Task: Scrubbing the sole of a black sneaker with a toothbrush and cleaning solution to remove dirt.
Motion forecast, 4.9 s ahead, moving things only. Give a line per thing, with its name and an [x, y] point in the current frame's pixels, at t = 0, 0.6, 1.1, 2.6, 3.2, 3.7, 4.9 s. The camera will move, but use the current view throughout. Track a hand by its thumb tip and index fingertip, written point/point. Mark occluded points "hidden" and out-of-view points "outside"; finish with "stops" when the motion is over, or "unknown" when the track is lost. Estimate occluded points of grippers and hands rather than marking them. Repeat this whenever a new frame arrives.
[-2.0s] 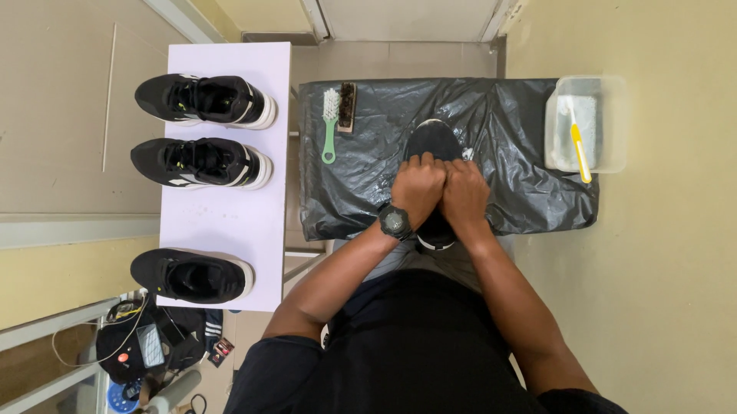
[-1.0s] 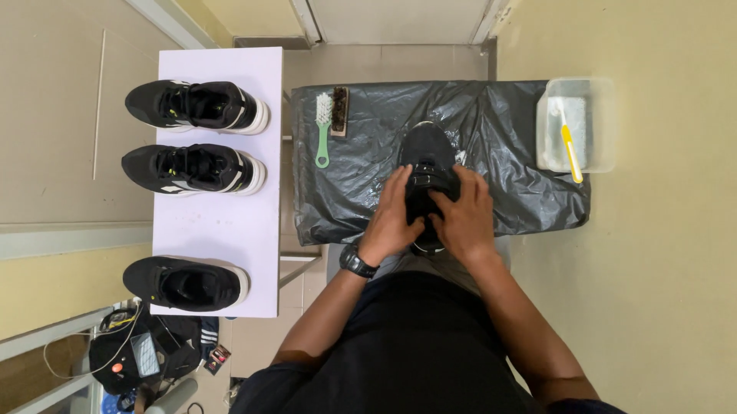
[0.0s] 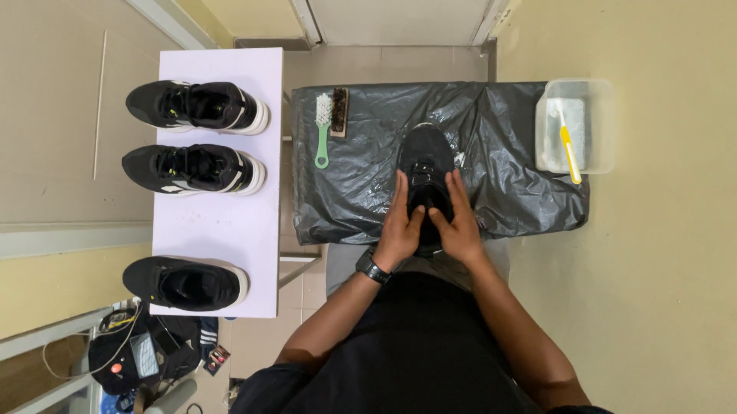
left hand: [419, 208]/[402, 171] [392, 194]/[398, 174] [396, 173]/[378, 141] [403, 111]/[386, 84] [391, 197]/[384, 162] [372, 196]/[370, 181] [313, 208]/[281, 197]
right hand: [434, 209]/[449, 175] [457, 197]/[456, 178] [476, 172]/[491, 145] [483, 102]/[503, 80] [486, 204]/[498, 174] [510, 215]/[516, 200] [528, 210]/[532, 209]

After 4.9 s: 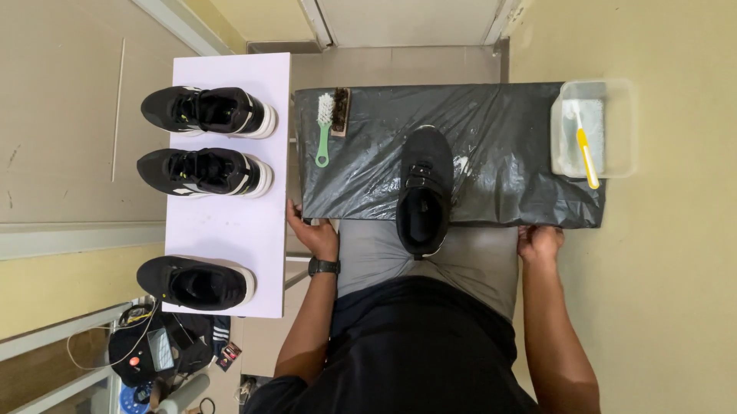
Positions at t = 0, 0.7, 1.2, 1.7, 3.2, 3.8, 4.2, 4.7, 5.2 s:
left hand: [319, 211]/[288, 200] [330, 205]/[333, 217] [329, 205]/[327, 216] [407, 216]/[397, 187] [428, 169]/[428, 151] [428, 173]/[430, 152] [426, 177]/[430, 153] [425, 178]/[429, 153] [420, 190]/[396, 147]
right hand: [540, 215]/[544, 213] [566, 214]/[544, 221] [545, 210]/[546, 212] [493, 223]/[510, 200] [432, 209]/[432, 159] [421, 206]/[426, 159] [427, 210]/[432, 160] [425, 206]/[432, 159] [425, 200]/[454, 159]

